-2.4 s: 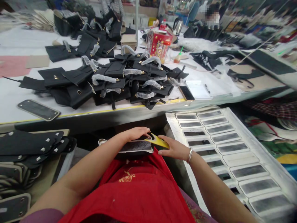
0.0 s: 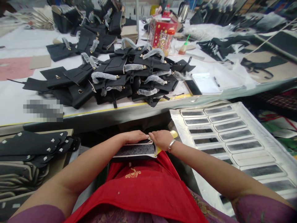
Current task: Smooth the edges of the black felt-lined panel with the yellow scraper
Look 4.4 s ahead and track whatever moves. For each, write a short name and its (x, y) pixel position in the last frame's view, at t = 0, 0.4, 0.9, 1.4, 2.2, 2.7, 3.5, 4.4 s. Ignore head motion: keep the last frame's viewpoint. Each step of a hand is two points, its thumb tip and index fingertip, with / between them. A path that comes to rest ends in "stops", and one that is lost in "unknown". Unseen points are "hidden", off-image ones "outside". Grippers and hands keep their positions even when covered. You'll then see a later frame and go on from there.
yellow scraper: (161, 146) (160, 147) (162, 149) (167, 153) (171, 168) (167, 163) (159, 162) (159, 157)
black handbag with felt-lined panel: (133, 150) (133, 151) (134, 154) (135, 153) (127, 149) (126, 149) (124, 148) (129, 149)
left hand: (150, 137)/(145, 144) (149, 138)/(145, 145) (149, 142)/(150, 144) (154, 146)/(153, 145) (154, 160)/(150, 135) (150, 154)/(152, 135) (142, 152)/(151, 138) (158, 142)/(152, 140)
right hand: (149, 134)/(154, 139) (148, 136)/(152, 139) (148, 139)/(154, 142) (154, 143)/(158, 145) (165, 160)/(162, 160) (161, 159)/(160, 157) (154, 155)/(154, 154) (156, 152)/(156, 152)

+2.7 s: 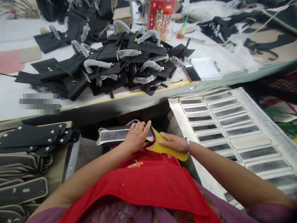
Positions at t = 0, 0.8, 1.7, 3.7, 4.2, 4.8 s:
yellow scraper: (165, 146) (158, 146) (157, 141) (150, 110) (166, 123) (144, 124)
black handbag with felt-lined panel: (125, 136) (123, 135) (128, 136) (124, 133) (124, 135) (119, 136)
left hand: (149, 140)/(150, 122) (141, 138)/(149, 124) (157, 128)/(150, 126) (152, 142)/(149, 125) (151, 143)/(148, 125) (131, 137)/(129, 123)
right hand: (159, 143)/(159, 142) (152, 139)/(153, 139) (154, 137)/(155, 137) (142, 109)/(142, 108) (160, 121)/(160, 120) (138, 121)/(142, 123)

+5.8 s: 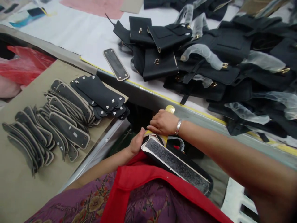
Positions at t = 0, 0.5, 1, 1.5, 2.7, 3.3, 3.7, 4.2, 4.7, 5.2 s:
yellow scraper: (165, 126) (166, 126) (166, 135) (165, 143) (169, 195) (133, 164) (132, 157) (140, 156) (139, 159) (136, 154)
left hand: (142, 128)/(152, 134) (148, 132)/(155, 139) (149, 132)/(152, 140) (153, 135)/(158, 138) (142, 132)/(153, 133) (137, 127)/(153, 133) (145, 128)/(156, 134) (151, 130)/(157, 134) (156, 134)/(157, 134) (164, 147)/(164, 139)
right hand: (147, 128)/(155, 127) (148, 131)/(155, 129) (149, 130)/(156, 132) (152, 134)/(159, 137) (163, 190)/(162, 181) (134, 158)/(132, 164) (134, 152)/(130, 154) (140, 154)/(137, 151) (141, 154)/(137, 158) (139, 150)/(137, 149)

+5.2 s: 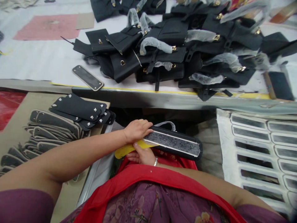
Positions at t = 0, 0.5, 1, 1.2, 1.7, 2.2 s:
yellow scraper: (132, 147) (141, 147) (170, 161) (173, 157) (168, 149) (174, 100)
black handbag with felt-lined panel: (171, 142) (175, 143) (167, 142) (165, 141) (159, 140) (167, 143)
left hand: (153, 131)/(152, 125) (161, 127)/(156, 120) (133, 126)/(139, 124) (138, 131)/(141, 125) (141, 131)/(143, 126) (144, 126)/(147, 125)
right hand: (134, 143)/(133, 143) (138, 143)/(138, 147) (173, 158)/(168, 159) (176, 155)/(172, 157) (169, 141)/(167, 145) (175, 92)/(172, 93)

